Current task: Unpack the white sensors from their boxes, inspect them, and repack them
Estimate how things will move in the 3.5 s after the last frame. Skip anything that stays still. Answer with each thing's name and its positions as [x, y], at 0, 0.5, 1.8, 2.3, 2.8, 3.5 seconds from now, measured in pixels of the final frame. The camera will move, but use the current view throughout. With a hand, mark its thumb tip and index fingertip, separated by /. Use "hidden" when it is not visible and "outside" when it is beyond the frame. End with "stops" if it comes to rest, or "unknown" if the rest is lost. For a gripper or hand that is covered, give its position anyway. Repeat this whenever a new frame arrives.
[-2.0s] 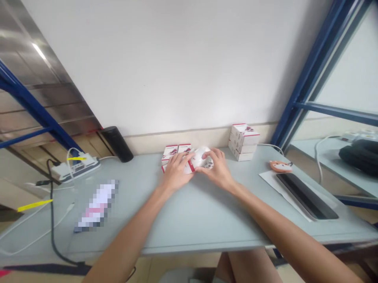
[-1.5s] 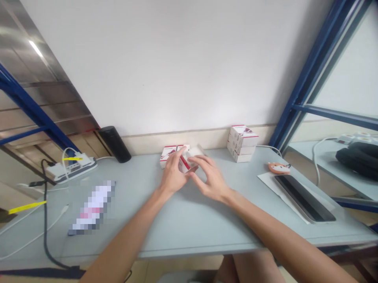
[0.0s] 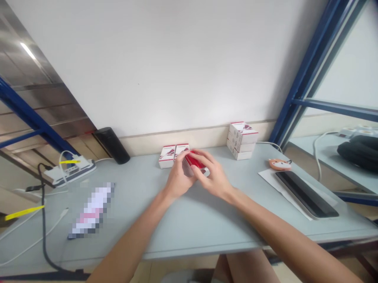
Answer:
red and white sensor box: [193, 163] [185, 166] [192, 164] stops
white mounting bracket: hidden [210, 166] [191, 162] [190, 162] [196, 166] [193, 166]
small white mount joint: hidden hidden hidden [210, 161] [215, 143] hidden
left hand: [200, 171]/[189, 152] [191, 161]/[184, 148] [200, 168]/[193, 156] [195, 175]/[193, 159] [206, 174]/[194, 164] [200, 173]/[190, 164]
right hand: [195, 168]/[188, 157] [208, 167]/[204, 166] [197, 165]/[190, 163] [210, 164]/[209, 160] [217, 148]/[216, 147] [205, 165]/[201, 153]

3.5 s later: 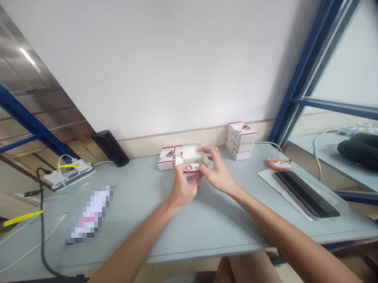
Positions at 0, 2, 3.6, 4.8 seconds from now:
red and white sensor box: [191, 164] [163, 152] stops
red and white sensor box: [242, 131] [242, 131] [196, 152] [192, 163]
left hand: [198, 175]/[188, 166] [151, 153]/[157, 151] [186, 166]/[181, 156] [189, 172]/[183, 154]
right hand: [203, 167]/[199, 155] [165, 167]/[158, 158] unknown

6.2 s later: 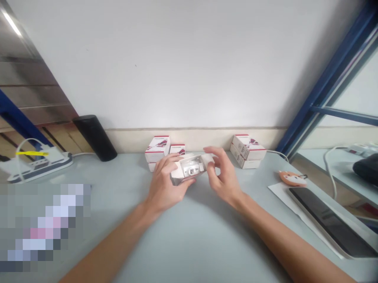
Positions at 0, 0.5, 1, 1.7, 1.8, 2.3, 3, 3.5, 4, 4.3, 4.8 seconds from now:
red and white sensor box: [190, 169] [187, 167] [189, 166] [188, 169] [188, 166] [188, 166] [189, 170] [184, 155] [210, 150] [210, 155] [209, 155]
white motion sensor: hidden hidden hidden hidden hidden [193, 163] [217, 150] [231, 143] [249, 138] [243, 141] [199, 166]
clear plastic bag: hidden hidden hidden hidden hidden hidden hidden [228, 144] [245, 139] [240, 141] [203, 155]
white mounting bracket: [193, 169] [191, 166] [192, 165] [198, 167] [207, 152] [208, 174] stops
small white mount joint: hidden [204, 162] [212, 163] hidden hidden hidden hidden [223, 166] stops
left hand: [191, 176]/[182, 166] [188, 173]/[183, 168] [188, 173]/[182, 167] [190, 173]/[188, 166] [189, 173]/[186, 164] [190, 173]/[186, 165] [193, 177]/[192, 156] [182, 165]/[181, 152] [205, 154]/[209, 144] [205, 158]/[209, 146] [195, 166]/[199, 165]
right hand: [209, 165]/[202, 155] [204, 164]/[203, 164] [217, 164]/[214, 164] [199, 168]/[198, 166] [210, 156]/[209, 155] [215, 154]/[209, 154] [203, 160]/[202, 160] [250, 135]/[244, 138] [282, 132]/[277, 135] [270, 132]/[265, 135] [217, 148]/[215, 145]

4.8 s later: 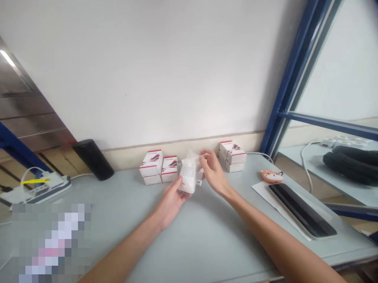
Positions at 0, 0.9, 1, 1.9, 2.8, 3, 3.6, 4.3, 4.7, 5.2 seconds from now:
white motion sensor: [188, 176] [190, 186] [190, 185] [193, 188] [195, 192] [194, 186] [186, 180] [178, 176] [181, 177] [175, 176]
clear plastic bag: [191, 166] hidden hidden hidden hidden hidden [189, 152] [189, 148] [186, 142] [187, 145]
left hand: [184, 176]/[189, 175] [187, 180]/[185, 178] [187, 180]/[184, 179] [195, 188]/[183, 185] [193, 194]/[184, 189] [193, 190]/[186, 182] [182, 179]/[179, 174] [176, 175]/[173, 171] [185, 185]/[179, 173] [181, 183]/[176, 170]
right hand: [200, 158]/[200, 155] [204, 144]/[207, 139] [209, 146]/[208, 141] [222, 149]/[226, 146] [239, 140]/[242, 137] [243, 138]/[247, 137] [207, 160]/[206, 155] [198, 141]/[198, 144] [195, 156]/[197, 157] [186, 161]/[191, 166]

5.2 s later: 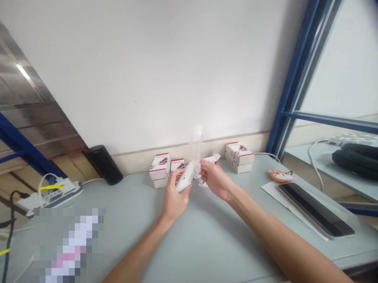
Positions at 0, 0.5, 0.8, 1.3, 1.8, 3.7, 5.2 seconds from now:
white motion sensor: [185, 178] [176, 173] [184, 178] [187, 180] [188, 181] [191, 181] [182, 172]
clear plastic bag: [197, 147] [214, 155] [213, 157] [212, 159] [212, 163] [191, 176] [182, 171]
left hand: [192, 185]/[186, 172] [175, 175]/[173, 166] [179, 179]/[183, 170] [184, 183]/[185, 172] [186, 184]/[186, 173] [195, 196]/[194, 181] [178, 169]/[181, 165]
right hand: [197, 163]/[202, 168] [231, 143]/[230, 143] [232, 143]/[231, 143] [229, 144]/[227, 144] [226, 146]/[223, 146] [197, 194]/[196, 186] [194, 170]/[195, 168]

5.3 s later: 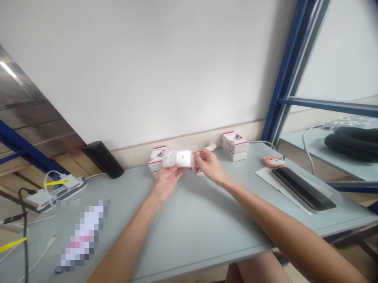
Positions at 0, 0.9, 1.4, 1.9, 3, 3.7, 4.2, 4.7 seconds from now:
red and white sensor box: [207, 153] [207, 153] [207, 153] [207, 153] [197, 167] [185, 177] stops
white motion sensor: [180, 159] [186, 171] [179, 154] [174, 169] [203, 134] [186, 150] [187, 149] [184, 152]
clear plastic bag: [180, 158] [186, 170] [179, 154] [174, 167] [204, 129] [184, 147] [187, 147] [183, 149]
left hand: [179, 163]/[178, 155] [180, 166]/[188, 167] [171, 161]/[173, 166] [168, 156]/[173, 159] [190, 156]/[192, 152] [180, 165]/[182, 162] [180, 166]/[184, 164] [175, 166]/[175, 157]
right hand: [193, 156]/[193, 154] [200, 158]/[199, 159] [196, 151]/[197, 154] [182, 181]/[173, 165] [206, 147]/[208, 132] [193, 160]/[196, 138] [195, 158]/[201, 156] [192, 161]/[192, 143]

